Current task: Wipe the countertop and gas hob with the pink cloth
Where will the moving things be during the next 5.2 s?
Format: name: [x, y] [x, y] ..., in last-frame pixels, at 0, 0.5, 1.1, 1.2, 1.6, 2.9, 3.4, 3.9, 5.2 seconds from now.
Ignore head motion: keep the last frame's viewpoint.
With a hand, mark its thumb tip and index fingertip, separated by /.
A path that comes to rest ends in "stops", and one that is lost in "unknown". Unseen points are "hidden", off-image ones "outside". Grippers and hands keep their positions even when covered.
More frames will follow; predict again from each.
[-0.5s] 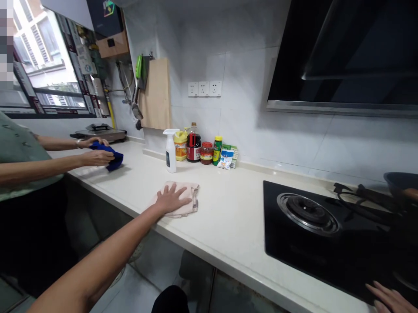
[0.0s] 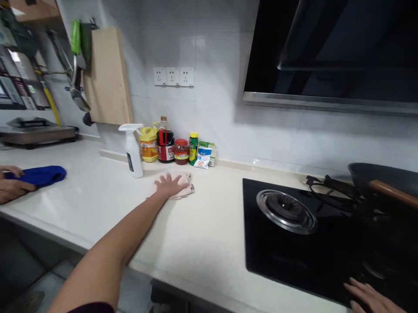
pink cloth: [175, 185] [230, 193] [241, 256] [252, 271] [261, 272] hidden hidden [324, 219] [320, 235]
left hand: [190, 183]/[179, 176] [242, 194]/[239, 185] [266, 269]/[258, 239] [282, 288]/[275, 252] [251, 257]/[261, 240] unknown

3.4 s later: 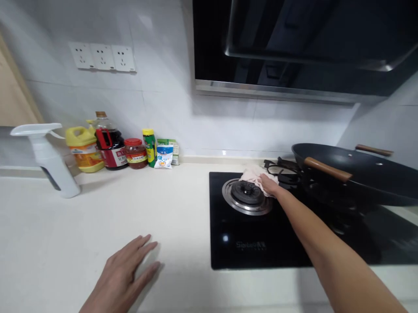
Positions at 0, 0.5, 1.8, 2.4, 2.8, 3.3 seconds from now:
pink cloth: hidden [278, 198] [275, 214] [268, 187] [226, 175] [213, 186]

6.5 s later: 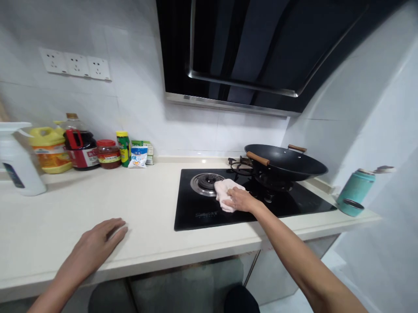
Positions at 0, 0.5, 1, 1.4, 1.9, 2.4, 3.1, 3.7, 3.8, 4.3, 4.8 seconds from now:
pink cloth: [228, 194] [260, 218] [281, 206] [289, 199] [300, 203] [294, 217] [174, 253] [300, 228] [309, 227] [314, 228] [214, 246]
right hand: [224, 203]/[226, 200] [268, 227]/[271, 225] [287, 203]/[280, 201] [289, 197]/[284, 192] [292, 201]/[292, 197] [287, 215]/[291, 211] [174, 273]/[167, 261] [301, 243]/[297, 224] [314, 240]/[308, 221] [315, 237]/[308, 222] [214, 263]/[211, 241]

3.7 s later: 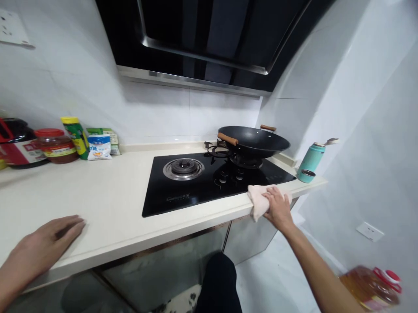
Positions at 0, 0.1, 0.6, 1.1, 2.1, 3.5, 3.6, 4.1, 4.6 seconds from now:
pink cloth: [265, 199] [272, 198] [276, 197] [186, 227] [128, 253] outside outside outside outside
left hand: [81, 225]/[82, 225] [81, 225]/[83, 225] [85, 225]/[86, 225] [83, 228]/[88, 226] [160, 263]/[154, 228] outside outside outside outside
right hand: [265, 211]/[262, 196] [275, 207]/[271, 192] [276, 205]/[271, 193] [186, 241]/[182, 223] [197, 202]/[198, 197] [182, 209]/[181, 199] [153, 216]/[149, 199] [130, 230]/[124, 223] [187, 210]/[188, 202]

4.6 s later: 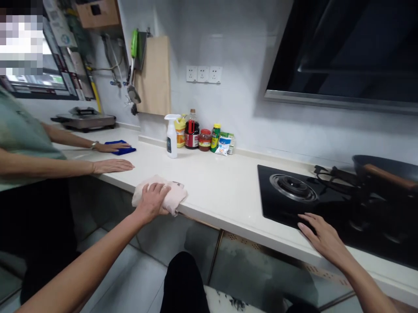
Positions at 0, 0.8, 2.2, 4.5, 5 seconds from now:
pink cloth: [161, 194] [267, 234] [190, 203] [239, 168] [243, 199]
left hand: [166, 209]/[170, 189] [279, 257]/[278, 227] [207, 206]/[204, 192] [250, 167]/[246, 164] [259, 204]/[256, 194]
right hand: [301, 225]/[298, 217] [303, 230]/[297, 219] [313, 228]/[301, 222] [308, 232]/[321, 249] [315, 227]/[327, 243]

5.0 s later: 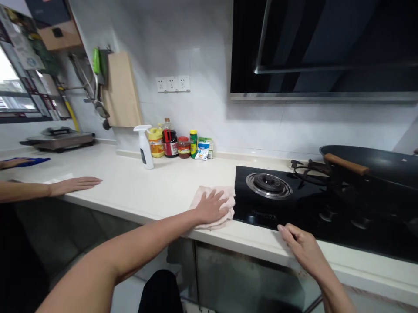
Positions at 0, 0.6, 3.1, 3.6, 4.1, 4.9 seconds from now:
pink cloth: [214, 206] [159, 192] [276, 172] [262, 182] [242, 195] [298, 210]
left hand: [229, 209]/[229, 199] [173, 186]/[172, 183] [283, 173]/[280, 169] unknown

